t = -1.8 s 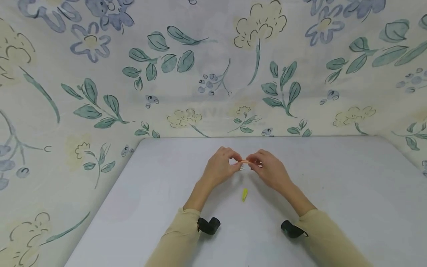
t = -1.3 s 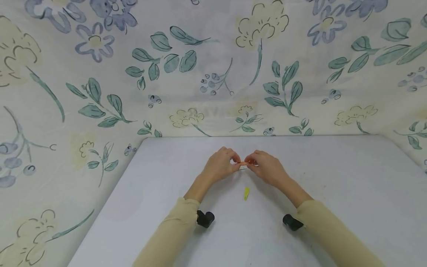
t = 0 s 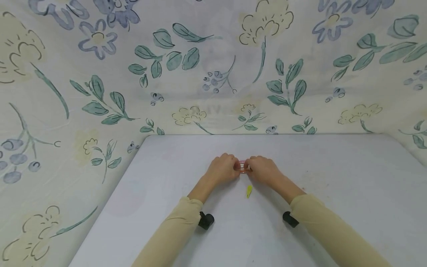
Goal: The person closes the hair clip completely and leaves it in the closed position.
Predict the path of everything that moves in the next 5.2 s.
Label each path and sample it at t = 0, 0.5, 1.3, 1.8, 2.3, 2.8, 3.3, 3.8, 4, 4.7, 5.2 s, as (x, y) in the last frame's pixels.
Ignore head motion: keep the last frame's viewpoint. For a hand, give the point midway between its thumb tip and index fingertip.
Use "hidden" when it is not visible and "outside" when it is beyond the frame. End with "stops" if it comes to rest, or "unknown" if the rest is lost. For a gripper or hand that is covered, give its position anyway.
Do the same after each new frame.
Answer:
yellow snap hair clip: (249, 191) (249, 191) (249, 191) (249, 191) (249, 189) (248, 188) (247, 189) (247, 186) (247, 181) (255, 168) (256, 166)
left hand: (228, 170) (227, 170) (229, 172) (234, 183) (236, 189) (233, 188) (233, 187) (233, 183) (233, 179) (238, 168) (240, 165)
right hand: (236, 170) (236, 171) (246, 172) (254, 179) (254, 182) unknown

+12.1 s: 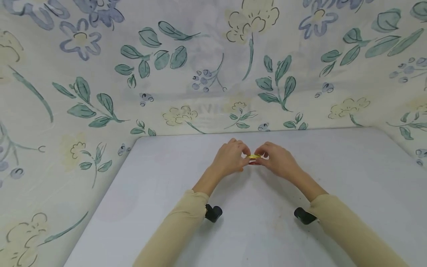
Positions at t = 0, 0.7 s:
yellow snap hair clip: (254, 156) (256, 166)
left hand: (237, 157) (239, 166)

